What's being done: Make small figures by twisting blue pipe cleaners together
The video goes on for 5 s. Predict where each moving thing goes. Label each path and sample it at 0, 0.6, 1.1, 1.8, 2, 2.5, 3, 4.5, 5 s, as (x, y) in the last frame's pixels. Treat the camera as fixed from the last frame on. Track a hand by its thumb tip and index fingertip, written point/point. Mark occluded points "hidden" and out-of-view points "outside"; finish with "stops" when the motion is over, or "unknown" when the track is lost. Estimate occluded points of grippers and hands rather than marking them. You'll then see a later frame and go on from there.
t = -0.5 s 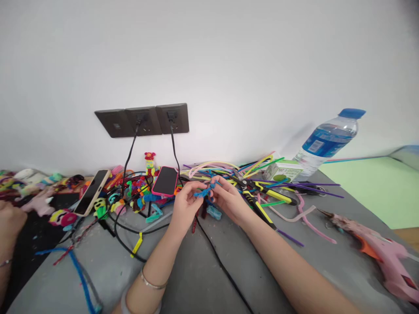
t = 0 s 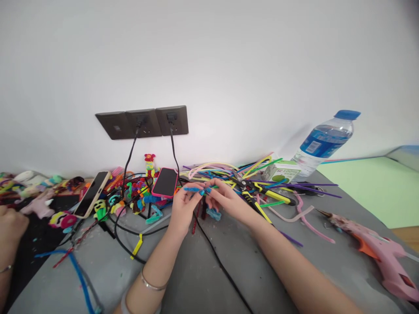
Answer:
small blue pipe cleaner figure: (202, 191) (203, 191) (202, 190) (193, 182) (193, 184) (203, 185) (204, 185) (190, 186) (195, 186)
black and yellow pliers: (249, 194) (250, 189) (256, 176) (228, 182) (226, 184) (233, 179) (235, 178) (212, 187) (214, 188)
left hand: (203, 191)/(201, 190) (205, 190)/(202, 188) (205, 191)/(200, 189) (196, 185)/(195, 183) (196, 185)/(194, 182) (200, 188)/(197, 187) (203, 191)/(199, 188) (192, 186)/(188, 185) (197, 190)/(194, 187)
right hand: (207, 188)/(207, 190) (244, 197)/(251, 184) (249, 175)/(246, 167) (224, 191)/(216, 178) (221, 192)/(216, 180) (224, 183)/(224, 187) (226, 179)/(227, 187) (216, 197)/(218, 186) (215, 196)/(217, 186)

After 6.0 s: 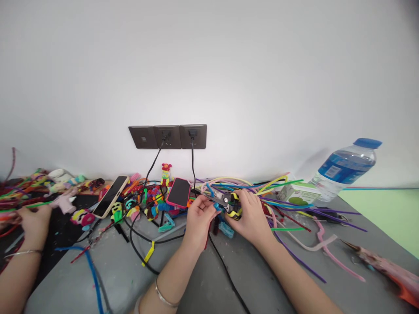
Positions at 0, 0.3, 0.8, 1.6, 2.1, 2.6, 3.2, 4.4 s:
small blue pipe cleaner figure: (215, 202) (214, 202) (211, 197) (213, 199) (205, 195) (205, 199) (202, 196) (201, 196)
left hand: (218, 203)/(213, 199) (218, 201)/(211, 203) (213, 199)/(212, 196) (216, 202)/(212, 199) (196, 191)/(200, 192) (199, 196)/(202, 196) stops

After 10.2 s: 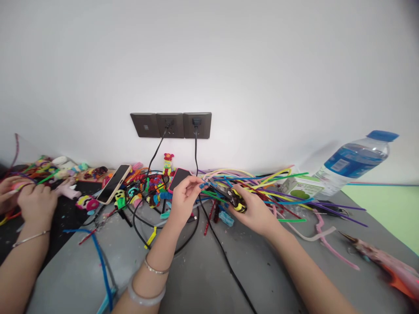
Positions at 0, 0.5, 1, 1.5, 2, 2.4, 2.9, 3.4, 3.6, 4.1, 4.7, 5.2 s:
small blue pipe cleaner figure: (204, 186) (204, 186) (204, 186) (212, 192) (216, 196) (216, 198) (218, 198) (219, 200) (218, 198) (215, 195) (211, 187) (214, 187)
black and yellow pliers: (234, 198) (232, 200) (234, 200) (231, 201) (231, 202) (231, 203) (232, 203) (232, 204) (231, 202) (236, 199) (236, 192) (244, 197)
left hand: (202, 184)/(202, 184) (202, 184)/(202, 184) (202, 185)/(203, 184) (215, 191)/(214, 195) (218, 195)/(216, 199) (218, 196)/(218, 201) (220, 196)/(221, 203) (223, 198)/(224, 205) (221, 197)/(220, 207) (217, 194)/(218, 201) (213, 190)/(213, 187) (215, 191)/(211, 191)
right hand: (229, 205)/(227, 193) (228, 206)/(226, 194) (229, 207)/(228, 200) (228, 207)/(228, 204) (227, 207)/(226, 203) (226, 207)/(225, 202) (225, 207)/(224, 203) (227, 209)/(227, 209) (227, 206)/(228, 206) (229, 202)/(228, 197) (233, 198)/(236, 188) (236, 199)/(247, 189)

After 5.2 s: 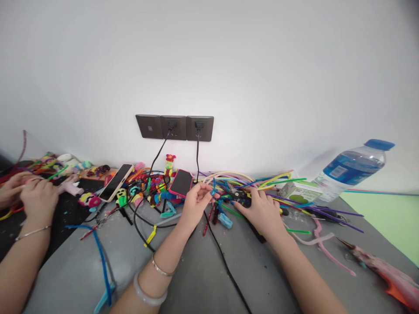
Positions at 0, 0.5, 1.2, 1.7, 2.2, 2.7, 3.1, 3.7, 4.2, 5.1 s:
small blue pipe cleaner figure: (214, 188) (224, 198) (226, 198) (227, 198) (225, 199) (223, 199) (224, 202) (227, 199) stops
black and yellow pliers: (244, 200) (263, 206) stops
left hand: (215, 192)/(211, 192) (221, 202)/(221, 199) (220, 203)/(223, 201) (224, 203)/(223, 198) (222, 202)/(222, 195) (217, 202)/(224, 197) (224, 202)/(221, 199) (226, 205)/(223, 203) (224, 204)/(222, 205) (217, 201)/(220, 203)
right hand: (235, 201)/(246, 192) (228, 199)/(225, 197) (228, 198)/(229, 201) (228, 197)/(229, 200) (230, 199)/(229, 200) (230, 200)/(229, 200) (224, 204)/(224, 207) (229, 195)/(231, 198) (230, 198)/(224, 198) (234, 197)/(236, 201)

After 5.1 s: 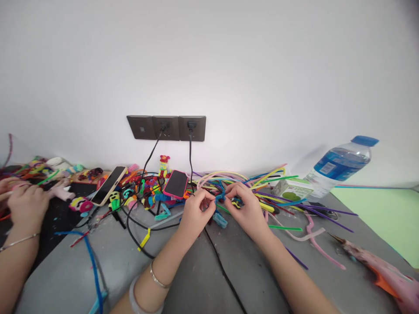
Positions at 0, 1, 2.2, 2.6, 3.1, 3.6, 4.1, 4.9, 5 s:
small blue pipe cleaner figure: (219, 197) (204, 191) (201, 186) (209, 196) (210, 195) (211, 195) (212, 197) (208, 194) (208, 194)
black and yellow pliers: (260, 207) (248, 199) (237, 218) (238, 216) (241, 215) (243, 214) (245, 216) (250, 198) (249, 199)
left hand: (212, 202)/(215, 204) (206, 193)/(204, 192) (203, 189)/(198, 194) (210, 193)/(204, 196) (211, 196)/(206, 200) (213, 196)/(207, 200) (215, 198)/(208, 202) (209, 195)/(206, 195) (208, 195)/(206, 195)
right hand: (228, 197)/(230, 201) (243, 201)/(240, 191) (235, 226)/(224, 201) (236, 224)/(221, 199) (236, 223)/(224, 196) (239, 223)/(224, 197) (239, 223)/(225, 198) (244, 202)/(241, 182) (244, 205)/(244, 184)

